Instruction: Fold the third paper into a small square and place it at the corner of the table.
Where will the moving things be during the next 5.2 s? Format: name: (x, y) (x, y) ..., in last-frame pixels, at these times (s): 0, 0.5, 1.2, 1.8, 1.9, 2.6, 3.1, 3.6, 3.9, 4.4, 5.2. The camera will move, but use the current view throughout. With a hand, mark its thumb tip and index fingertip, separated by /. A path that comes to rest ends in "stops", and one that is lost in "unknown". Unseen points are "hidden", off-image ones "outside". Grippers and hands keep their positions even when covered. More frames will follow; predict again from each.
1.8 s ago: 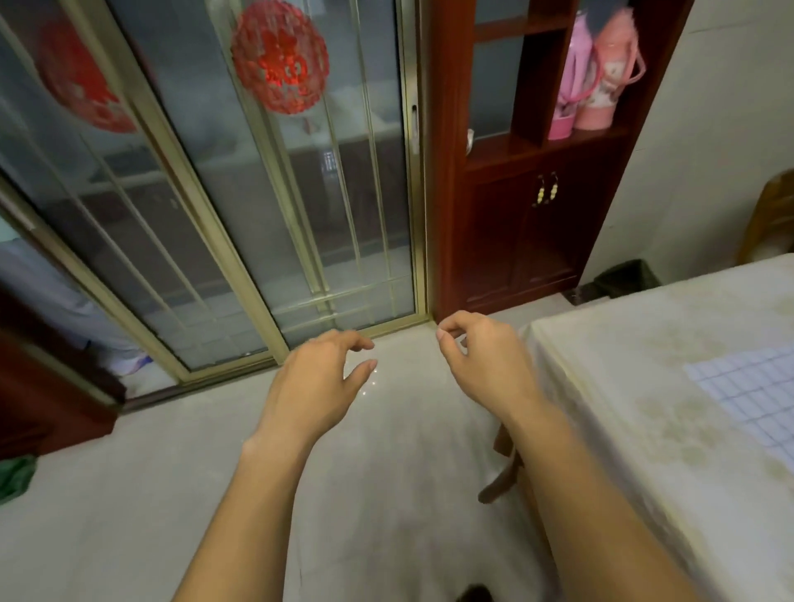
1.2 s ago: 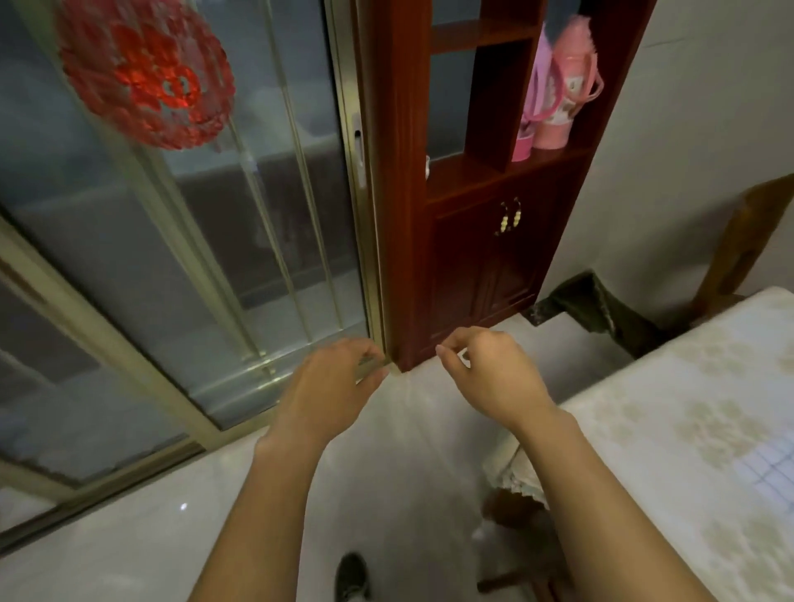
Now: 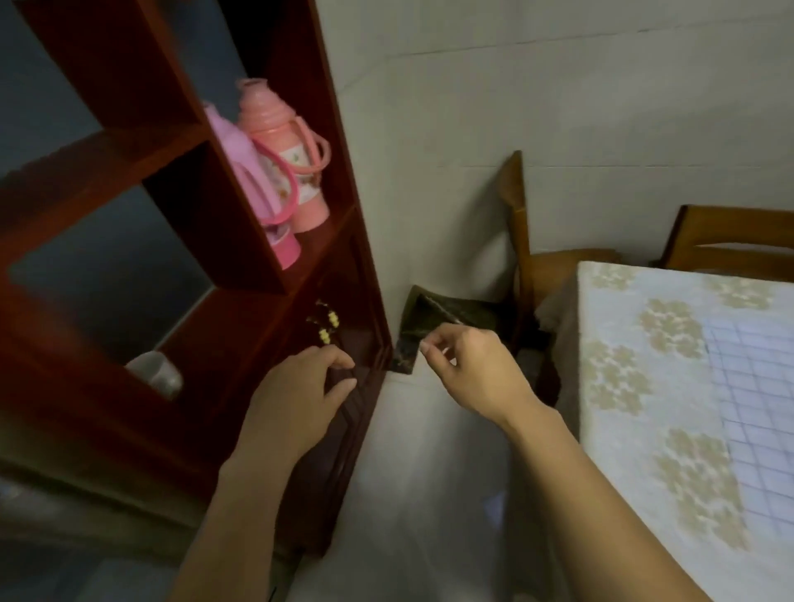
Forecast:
white grid-patterned paper sheet: (759, 420) (759, 420) (759, 420) (759, 420) (759, 420) outside outside (766, 402) (777, 419) (765, 429) (772, 414)
left hand: (352, 375)/(353, 359) (534, 266)/(537, 260) (680, 290)/(694, 289) (718, 340)/(752, 334) (705, 352)/(747, 349) (703, 374)/(763, 375) (701, 368)/(729, 376) (676, 363)/(689, 372) (749, 400)/outside outside (730, 380)/(765, 377)
right hand: (421, 342)/(422, 349) (595, 263)/(593, 271) (777, 317)/(770, 328) outside (789, 408)/outside (718, 399)/(768, 432) (700, 395)/(743, 429) (700, 403)/(728, 436) (756, 394)/outside outside (713, 400)/(756, 418)

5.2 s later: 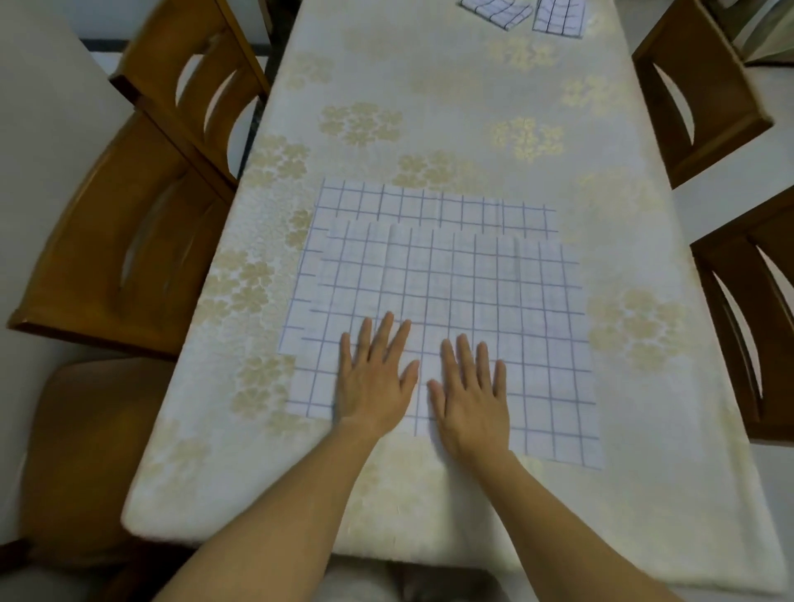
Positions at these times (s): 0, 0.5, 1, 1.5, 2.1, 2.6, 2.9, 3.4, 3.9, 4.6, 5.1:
white grid-patterned paper sheet: (443, 325) (442, 326) (442, 327) (439, 320) (382, 321) (382, 324) (383, 325) (380, 323) (380, 325) (377, 324) (416, 281)
left hand: (413, 357)/(397, 316) (438, 356)/(423, 310) (451, 339)/(432, 296) (444, 334)/(439, 296) (315, 252)/(336, 245) (328, 301)/(326, 290) (320, 319)/(322, 304) (400, 330)/(391, 293) (446, 337)/(437, 294) (456, 353)/(444, 300) (458, 349)/(439, 295)
right hand: (437, 379)/(453, 342) (556, 369)/(618, 360) (597, 338)/(599, 354) (540, 273)/(531, 252) (372, 272)/(378, 244) (385, 321)/(396, 287) (398, 332)/(420, 291) (406, 328)/(424, 289) (433, 233)/(448, 217) (436, 260)/(450, 271) (491, 258)/(492, 273)

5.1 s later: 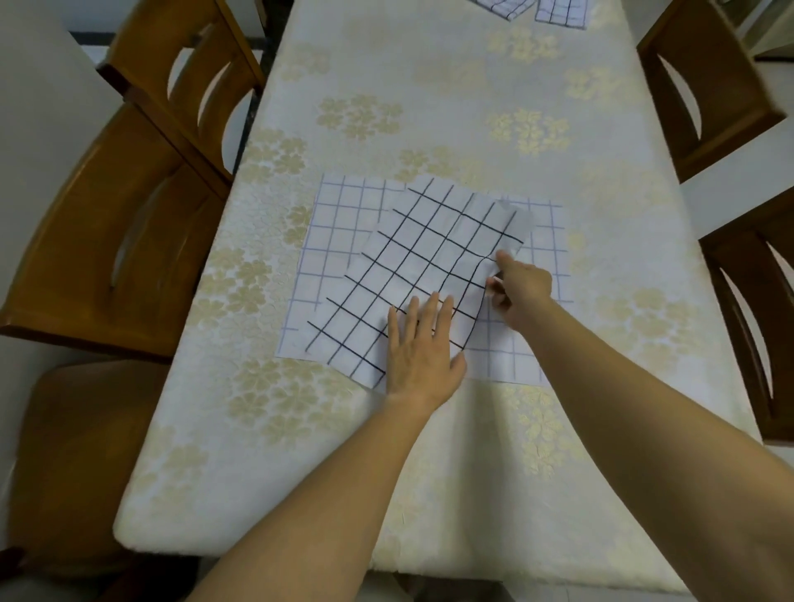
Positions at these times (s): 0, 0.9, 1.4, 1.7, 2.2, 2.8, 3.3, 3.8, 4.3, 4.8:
white grid-patterned paper sheet: (419, 279) (411, 355) (404, 329) (440, 333) (445, 345) (446, 332) stops
left hand: (463, 350)/(444, 294) (451, 282)/(473, 290) (431, 227)/(429, 232) (413, 225)/(412, 230) (360, 271)/(361, 273) (428, 286)/(418, 259) (384, 294)/(355, 256) (417, 333)/(398, 293) (442, 296)/(428, 261) (444, 301)/(434, 262)
right hand: (498, 255)/(499, 271) (450, 321)/(468, 330) (469, 322)/(469, 329) (490, 300)/(479, 306) (528, 293)/(530, 291) (437, 294)/(443, 270) (492, 301)/(520, 270) (481, 338)/(498, 300) (486, 288)/(501, 257) (513, 269)/(546, 271)

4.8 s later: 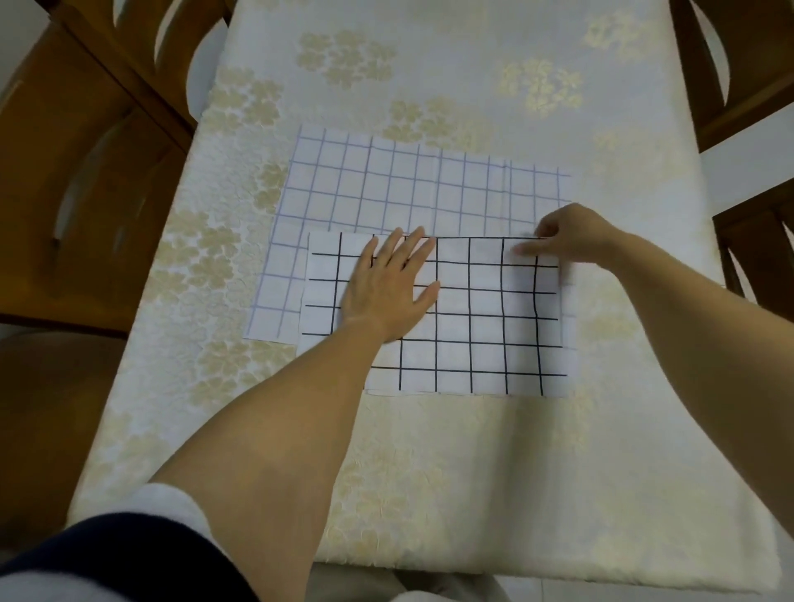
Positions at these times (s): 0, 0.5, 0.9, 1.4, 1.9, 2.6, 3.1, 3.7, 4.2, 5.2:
white grid-patterned paper sheet: (434, 313) (435, 312) (435, 312) (436, 306) (357, 321) (371, 311) (375, 311) (384, 315) (414, 331) (435, 326)
left hand: (434, 281)/(425, 236) (427, 275)/(424, 233) (426, 275)/(420, 232) (408, 237)/(408, 213) (327, 193)/(361, 229) (316, 252)/(303, 217) (415, 287)/(433, 249) (430, 305)/(460, 264) (456, 269)/(454, 261) (376, 257)/(375, 264)
right hand: (512, 247)/(548, 251) (536, 293)/(559, 318) (543, 311)/(548, 339) (546, 294)/(559, 344) (368, 268)/(373, 274) (392, 318)/(412, 278) (402, 328)/(432, 288) (427, 314)/(449, 310) (452, 295)/(459, 286) (491, 276)/(507, 304)

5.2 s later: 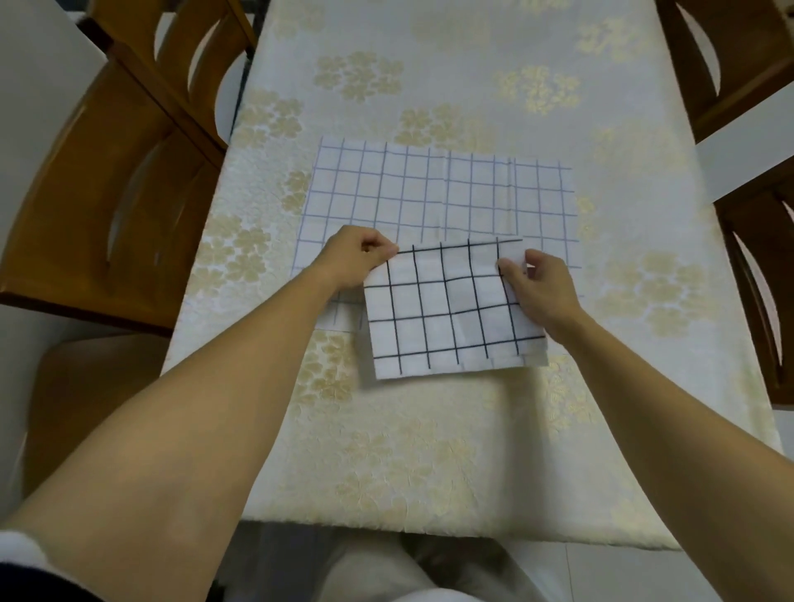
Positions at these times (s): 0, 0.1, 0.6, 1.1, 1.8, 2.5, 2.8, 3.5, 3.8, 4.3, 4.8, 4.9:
white grid-patterned paper sheet: (452, 308) (449, 316) (441, 320) (439, 317) (444, 321) (443, 320) (437, 319) (407, 323) (400, 312) (401, 322) stops
left hand: (395, 246)/(394, 253) (396, 256)/(395, 261) (428, 301)/(422, 262) (425, 292)/(399, 250) (441, 310)/(421, 262) (439, 309)/(421, 263) (439, 306)/(420, 262) (386, 280)/(386, 280) (385, 280)/(372, 307) (373, 292)/(363, 265) (416, 286)/(450, 247) (425, 289)/(448, 266)
right hand: (502, 258)/(519, 285) (497, 273)/(518, 296) (437, 307)/(439, 274) (453, 280)/(475, 250) (463, 265)/(494, 256) (500, 295)/(510, 330) (473, 293)/(474, 317) (432, 295)/(430, 315) (374, 314)/(383, 298) (417, 337)/(422, 305) (431, 307)/(440, 307) (430, 308)/(440, 309)

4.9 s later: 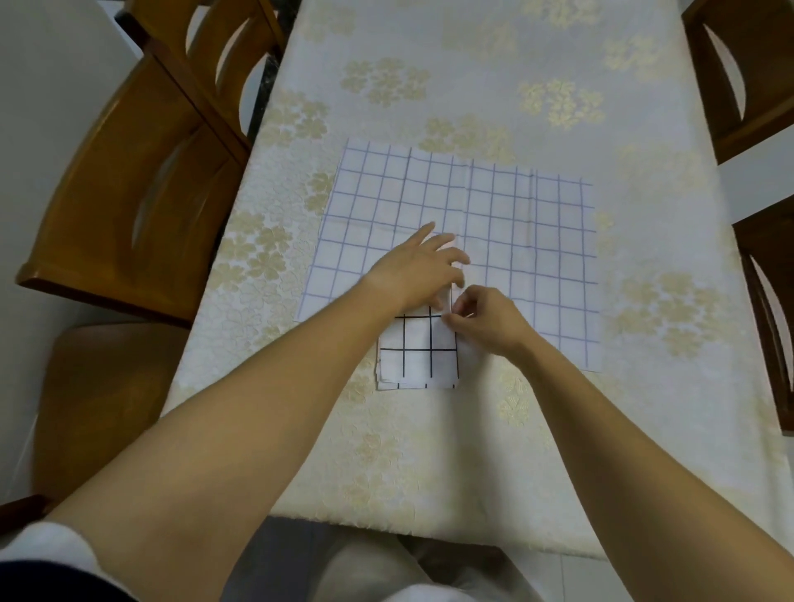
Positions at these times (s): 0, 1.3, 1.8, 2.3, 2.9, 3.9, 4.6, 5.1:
white grid-patterned paper sheet: (419, 333) (447, 313) (452, 316) (451, 317) (439, 316) (452, 318) (452, 316) (461, 321)
left hand: (442, 296)/(466, 275) (435, 314)/(432, 274) (425, 306)/(400, 266) (421, 313)/(406, 273) (421, 316)/(415, 274) (415, 317)/(409, 277) (414, 316)/(402, 274) (435, 299)/(422, 273)
right hand: (446, 316)/(456, 317) (448, 315)/(460, 278) (483, 303)/(500, 267) (488, 316)/(498, 278) (446, 315)/(453, 278) (480, 317)/(495, 280) (488, 314)/(504, 277) (486, 296)/(505, 289)

